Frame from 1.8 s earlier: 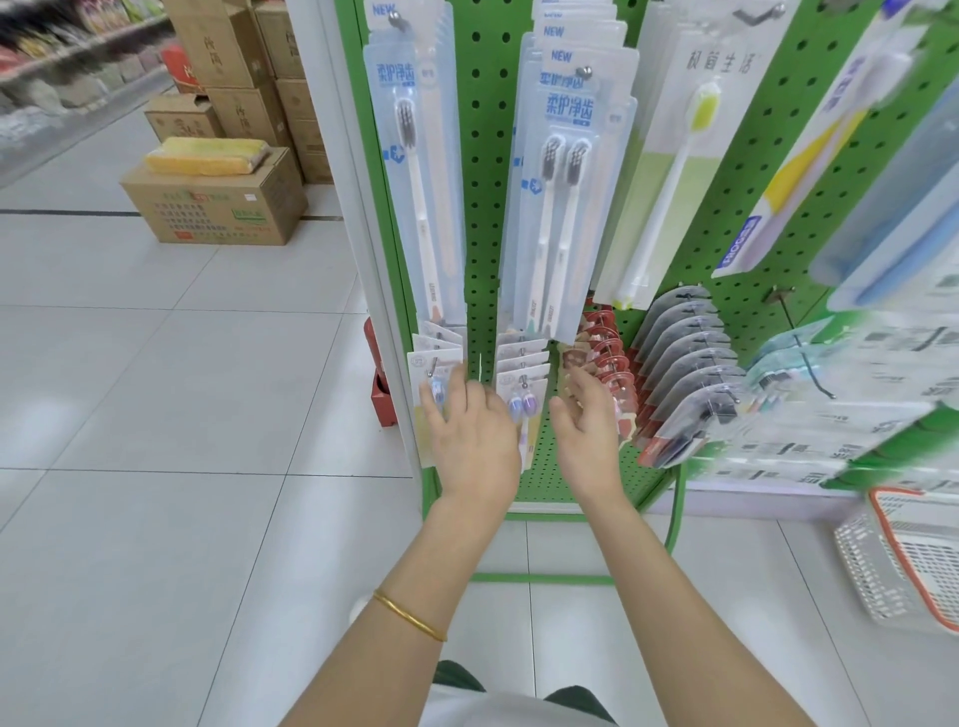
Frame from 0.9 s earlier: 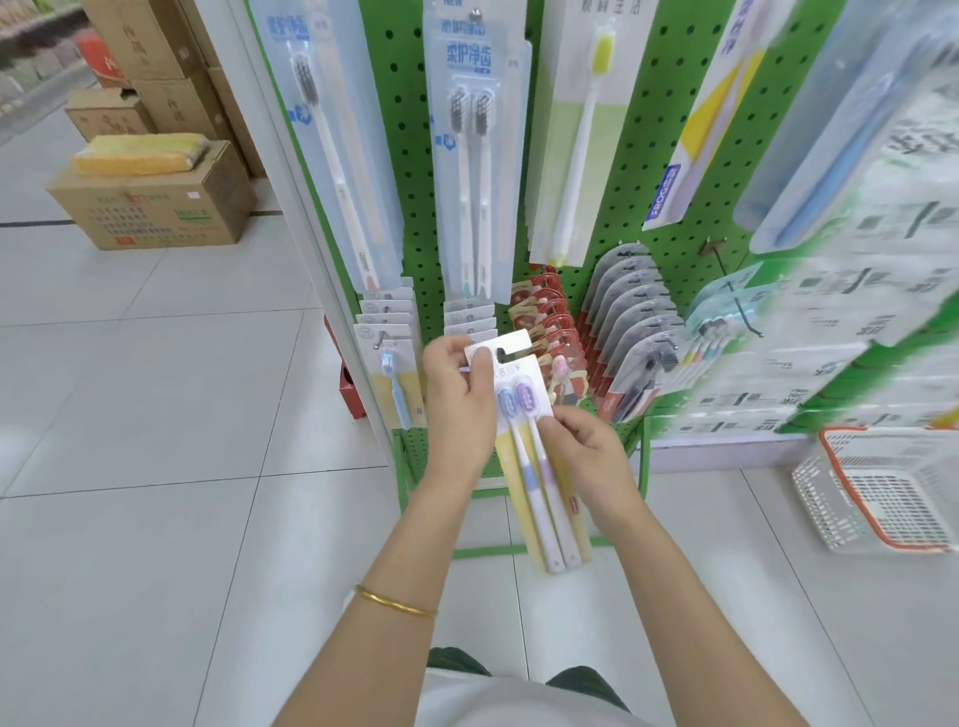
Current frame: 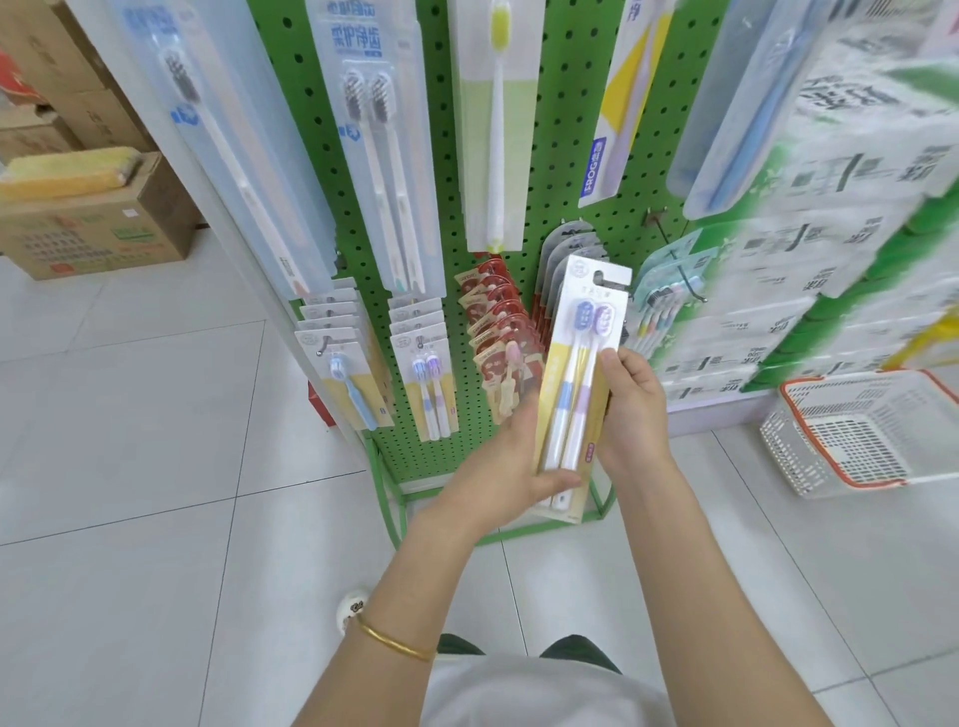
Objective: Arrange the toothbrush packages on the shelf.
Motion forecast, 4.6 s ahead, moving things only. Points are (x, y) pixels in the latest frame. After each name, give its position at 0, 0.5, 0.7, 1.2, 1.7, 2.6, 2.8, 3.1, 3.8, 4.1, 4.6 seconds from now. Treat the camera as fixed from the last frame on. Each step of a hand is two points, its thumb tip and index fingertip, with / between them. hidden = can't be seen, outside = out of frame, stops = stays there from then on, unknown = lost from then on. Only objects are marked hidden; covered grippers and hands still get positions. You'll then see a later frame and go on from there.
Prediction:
blue and purple toothbrush twin pack: (575, 393) (600, 370) (592, 366) (557, 378) (514, 419) (495, 460) (490, 449) (452, 427) (437, 394) (438, 381) (439, 384)
left hand: (586, 473)/(551, 367) (578, 492)/(560, 371) (552, 477)/(549, 365) (549, 444)/(556, 432) (506, 334)/(505, 330) (467, 346)/(478, 345) (420, 362)/(412, 349) (382, 373)/(384, 354) (367, 366)/(375, 345) (362, 366)/(372, 344) (359, 362)/(372, 337)
right hand: (602, 354)/(595, 361) (627, 348)/(621, 355) (615, 342)/(610, 348) (572, 366)/(579, 338) (528, 396)/(527, 369) (497, 438)/(457, 428) (464, 432)/(471, 413) (414, 427)/(451, 418) (399, 394)/(436, 387) (401, 382)/(442, 371) (406, 389)/(455, 366)

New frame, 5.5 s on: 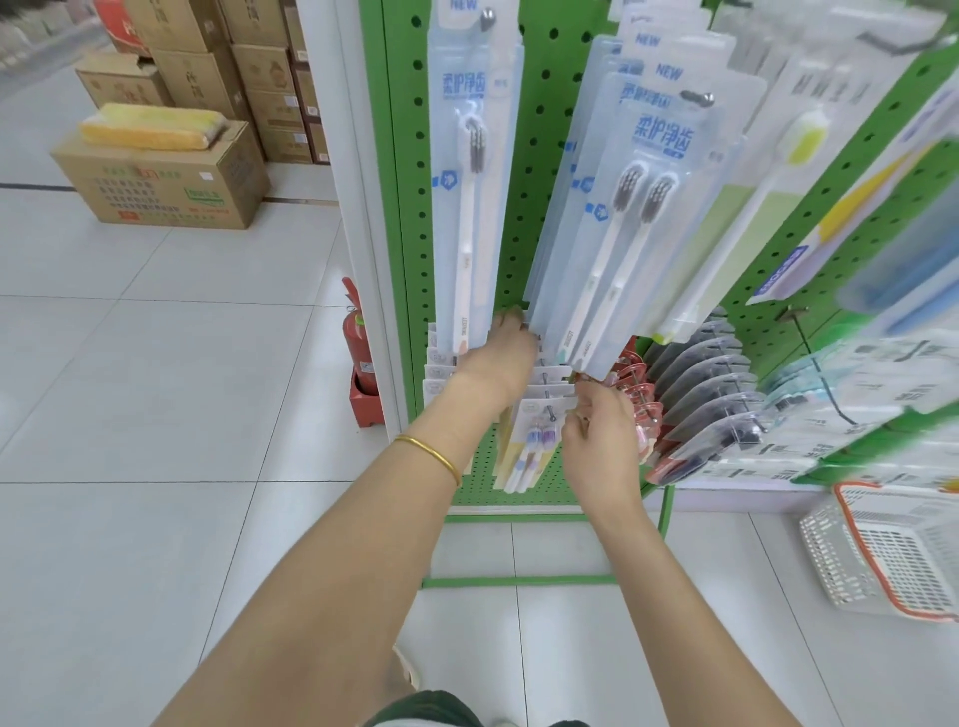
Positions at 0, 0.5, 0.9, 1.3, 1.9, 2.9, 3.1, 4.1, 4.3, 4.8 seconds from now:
orange and gray toothbrush twin pack: hidden hidden hidden hidden hidden (516, 475) (529, 528) (569, 561) (597, 541) (640, 515)
left hand: (503, 358)/(517, 330) (531, 339)/(526, 310) (510, 347)/(520, 347) (494, 362)/(515, 338) (493, 391)/(501, 368) (506, 485)/(503, 444) (486, 478)/(487, 453) (586, 534)/(524, 457) (616, 586)/(566, 476) (638, 655)/(604, 504)
right hand: (581, 416)/(580, 378) (578, 407)/(578, 395) (582, 409)/(581, 382) (581, 409)/(585, 379) (573, 420)/(580, 390) (573, 487)/(567, 454) (561, 495)/(549, 474) (578, 515)/(572, 530) (610, 503)/(608, 523) (654, 495)/(647, 501)

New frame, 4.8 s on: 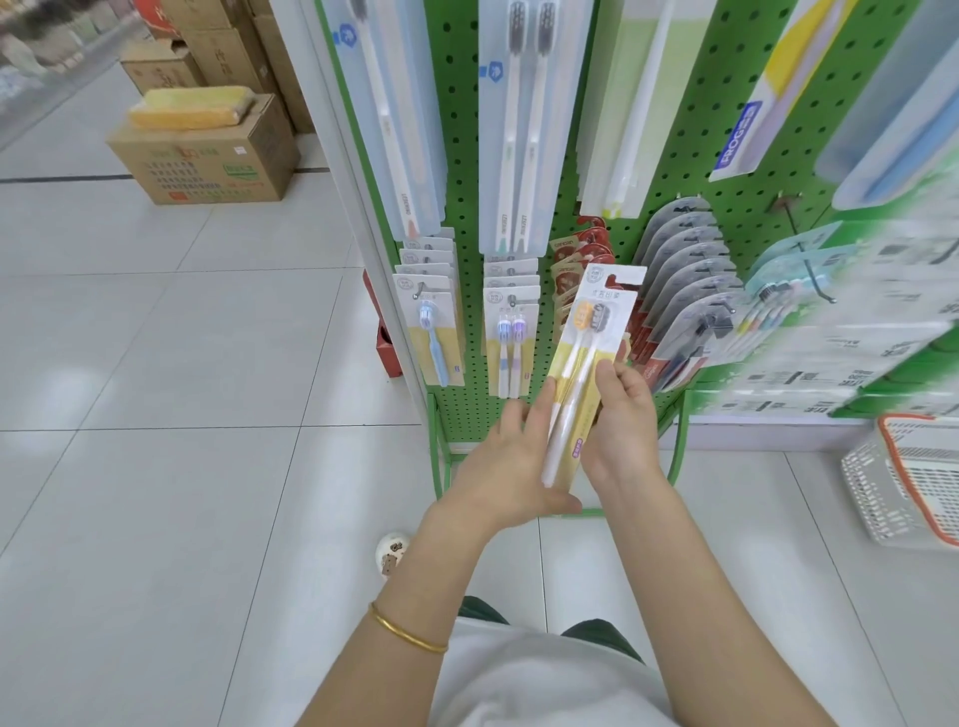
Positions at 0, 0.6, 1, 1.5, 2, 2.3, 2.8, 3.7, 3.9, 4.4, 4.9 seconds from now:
orange and gray toothbrush twin pack: (581, 378) (559, 391) (512, 437) (498, 448) (528, 396) (517, 373) (511, 349) stops
left hand: (580, 502)/(552, 373) (547, 428)/(548, 428) (493, 342)/(500, 335) (490, 349)/(504, 348) (453, 339)/(463, 324) (441, 342)/(451, 326) (449, 323)/(458, 308) (451, 276)/(476, 258) (450, 262)/(476, 233) (494, 213)/(491, 206) (485, 226)/(491, 220)
right hand: (599, 362)/(589, 366) (574, 382)/(568, 375) (529, 419)/(531, 415) (494, 444)/(477, 410) (486, 390)/(548, 364) (478, 367)/(545, 349) (473, 346)/(527, 340) (524, 327)/(546, 293) (528, 312)/(543, 281) stops

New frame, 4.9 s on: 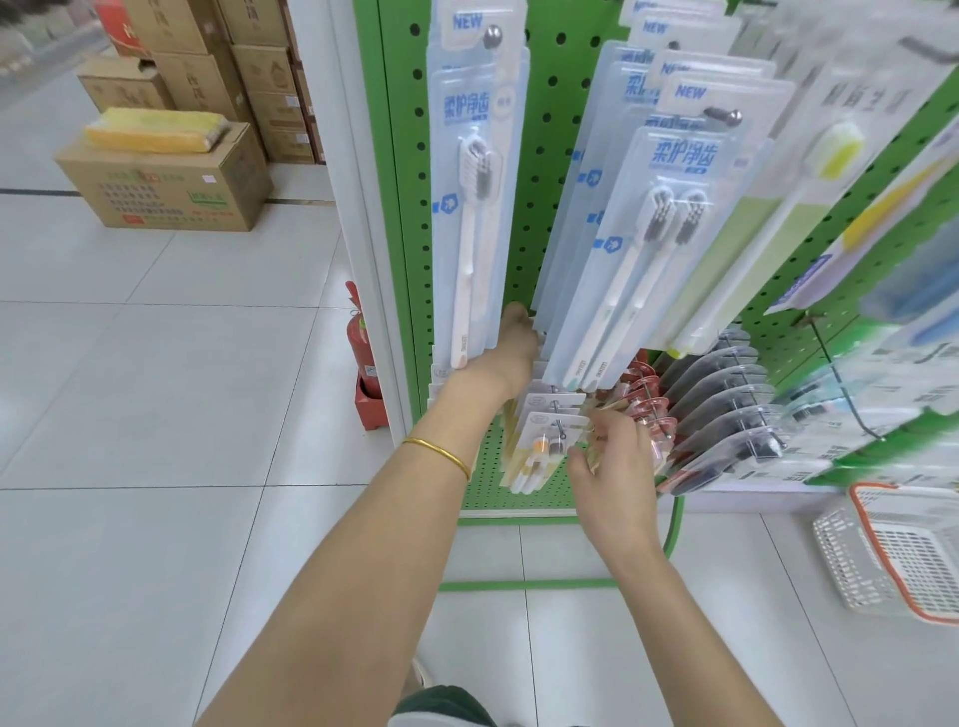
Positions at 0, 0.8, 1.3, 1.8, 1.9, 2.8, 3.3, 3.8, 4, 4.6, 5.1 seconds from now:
blue and purple toothbrush twin pack: hidden hidden (507, 449) (597, 583) (607, 599) (671, 549) (715, 517) (678, 507) (656, 530) (611, 604) (578, 562)
left hand: (526, 340)/(530, 331) (509, 416)/(508, 374) (534, 513)/(521, 475) (555, 525)/(543, 486) (560, 506)/(559, 474) (700, 643)/(669, 534) (669, 663)/(656, 539) (635, 621)/(643, 569) (644, 583)/(639, 564) (612, 485)/(619, 469) (552, 493)/(546, 455)
right hand: (576, 447)/(591, 409) (568, 458)/(589, 423) (571, 508)/(586, 467) (609, 530)/(581, 521) (611, 539)/(601, 557) (708, 493)/(701, 510) (754, 494)/(752, 512) (693, 504)/(705, 501) (683, 517)/(681, 515) (632, 605)/(619, 569) (551, 573)/(569, 522)

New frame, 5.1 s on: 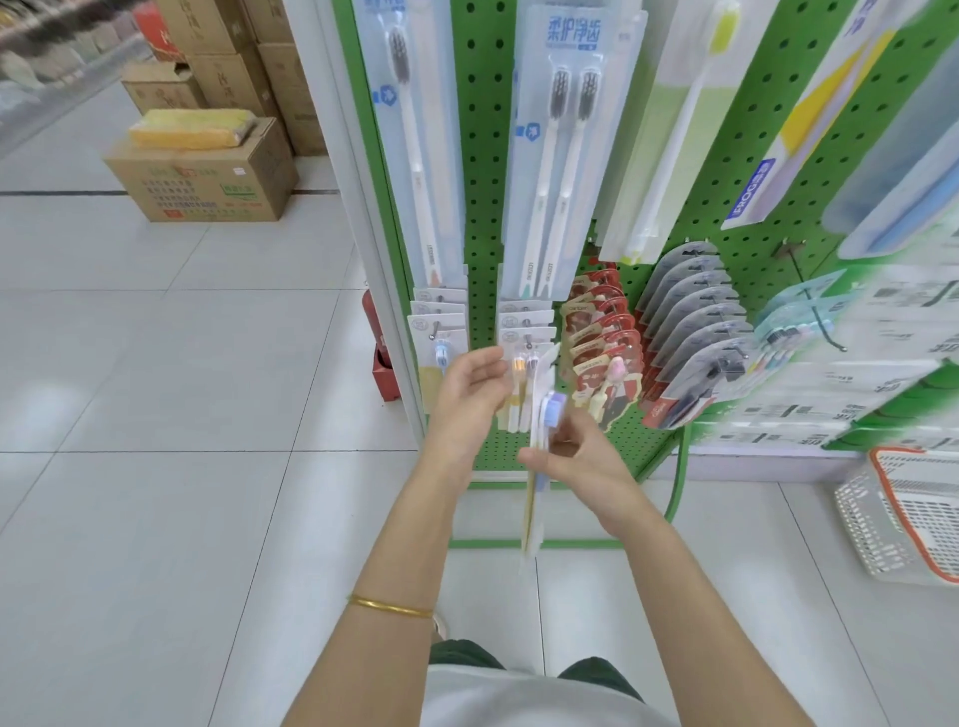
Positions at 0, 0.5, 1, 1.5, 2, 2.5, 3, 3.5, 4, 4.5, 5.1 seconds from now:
blue and purple toothbrush twin pack: (539, 453) (523, 412) (521, 388) (524, 375) stops
single blue toothbrush pack: (439, 366) (439, 366) (439, 366) (439, 366) (439, 366) (439, 366) (441, 372) (437, 402) (434, 477) (437, 503) (457, 481)
left hand: (508, 381)/(504, 350) (491, 378)/(495, 348) (487, 378)/(487, 355) (490, 380)/(493, 355) (475, 401)/(482, 378) (392, 334)/(403, 300) (409, 314)/(418, 310) (395, 323)/(405, 326) (356, 378)/(362, 375) (407, 411)/(386, 383) (428, 540)/(439, 436)
right hand: (510, 454)/(532, 420) (491, 406)/(536, 402) (489, 386)/(536, 381) (489, 376)/(538, 369) (499, 402)/(548, 384) (484, 407)/(487, 397) (467, 405)/(465, 392) (467, 414)/(465, 403) (431, 443)/(437, 473) (424, 457)/(423, 468) (464, 458)/(452, 461)

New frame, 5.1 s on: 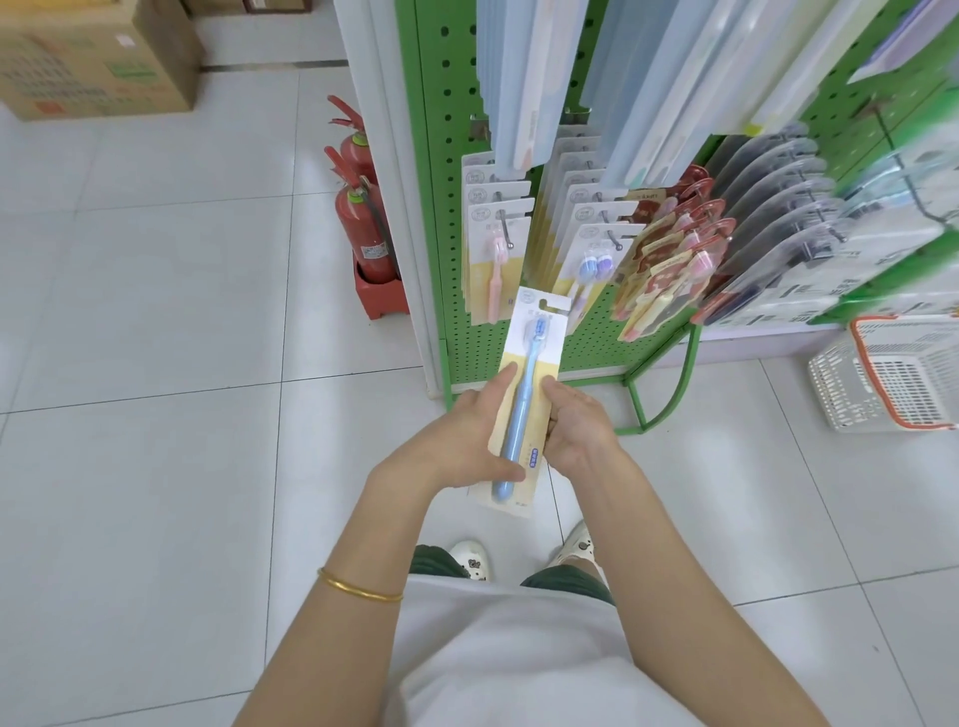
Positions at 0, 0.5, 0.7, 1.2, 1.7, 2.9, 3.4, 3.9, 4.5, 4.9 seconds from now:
single blue toothbrush pack: (521, 403) (528, 408) (538, 404) (570, 406) (594, 397) (539, 343) (513, 314) (502, 284) stops
single pink toothbrush pack: (496, 265) (496, 265) (496, 265) (496, 265) (496, 265) (496, 265) (496, 265) (482, 226) (445, 293) (446, 393)
left hand: (526, 472)/(515, 361) (519, 482)/(519, 396) (508, 461)/(529, 397) (525, 458)/(542, 427) (593, 395)/(577, 389) (499, 254)/(516, 244) (447, 222)/(452, 197) (469, 197)/(478, 191) (396, 242)/(407, 242) (353, 315)/(361, 309)
right hand: (538, 382)/(524, 385) (540, 403)/(520, 404) (536, 393)/(526, 403) (562, 409)/(557, 412) (606, 389)/(611, 394) (500, 374)/(534, 329) (473, 332)/(528, 320) (470, 320)/(529, 294) (483, 347)/(528, 327) (464, 364)/(460, 376)

